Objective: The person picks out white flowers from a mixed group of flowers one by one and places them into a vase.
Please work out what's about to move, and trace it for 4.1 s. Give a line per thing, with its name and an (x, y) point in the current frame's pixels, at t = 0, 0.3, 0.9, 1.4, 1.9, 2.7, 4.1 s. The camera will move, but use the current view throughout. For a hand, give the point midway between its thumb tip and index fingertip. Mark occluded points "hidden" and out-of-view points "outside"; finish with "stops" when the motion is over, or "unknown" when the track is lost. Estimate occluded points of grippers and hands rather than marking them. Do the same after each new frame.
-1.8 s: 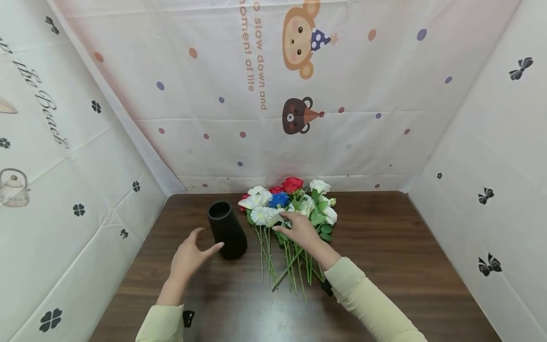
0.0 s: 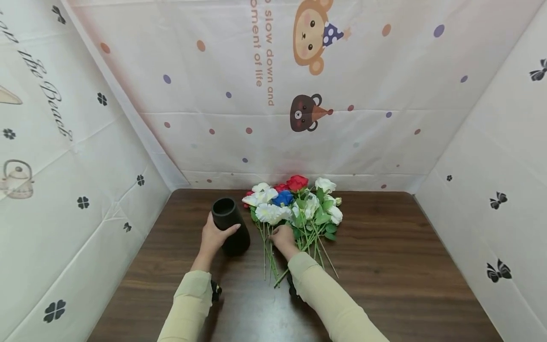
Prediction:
white iris flower: (271, 214) (272, 213) (276, 204) (281, 187) (288, 156) (259, 158) hidden
right hand: (271, 239) (273, 237) (272, 227) (274, 207) (273, 172) (244, 171) unknown

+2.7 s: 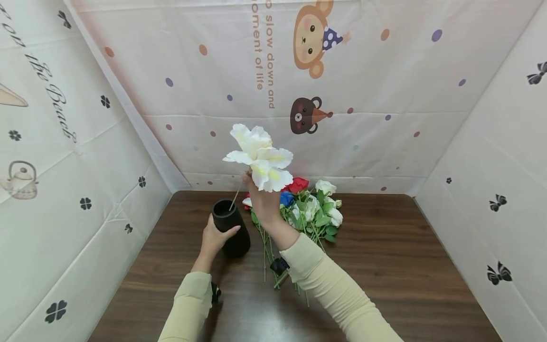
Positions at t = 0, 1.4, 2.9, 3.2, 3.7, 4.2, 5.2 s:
white iris flower: (259, 160) hidden hidden (224, 209) stops
white iris flower: (249, 201) (249, 201) (249, 201) (249, 201) (249, 201) (263, 195) (261, 188)

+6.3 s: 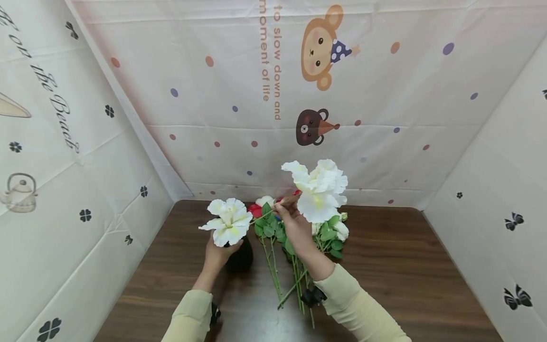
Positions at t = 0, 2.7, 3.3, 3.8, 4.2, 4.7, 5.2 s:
white iris flower: (318, 188) hidden hidden hidden (238, 207) stops

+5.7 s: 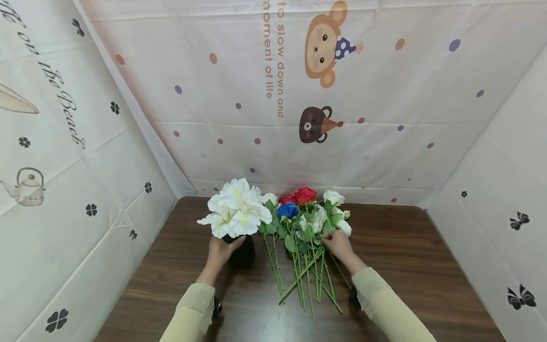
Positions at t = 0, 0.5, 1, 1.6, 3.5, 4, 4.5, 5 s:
white iris flower: (317, 219) (319, 214) (328, 199) (329, 194) hidden hidden hidden (252, 198)
right hand: (326, 241) (330, 236) (337, 221) (306, 211) unknown

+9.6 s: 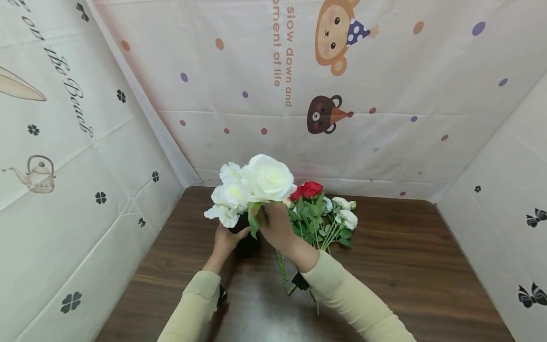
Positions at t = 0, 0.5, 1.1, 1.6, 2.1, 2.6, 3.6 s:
white rose: hidden (258, 176) (268, 187) stops
white flower spray with bud: (345, 214) (345, 214) (345, 214) (345, 214) (344, 211) (350, 197) (357, 163)

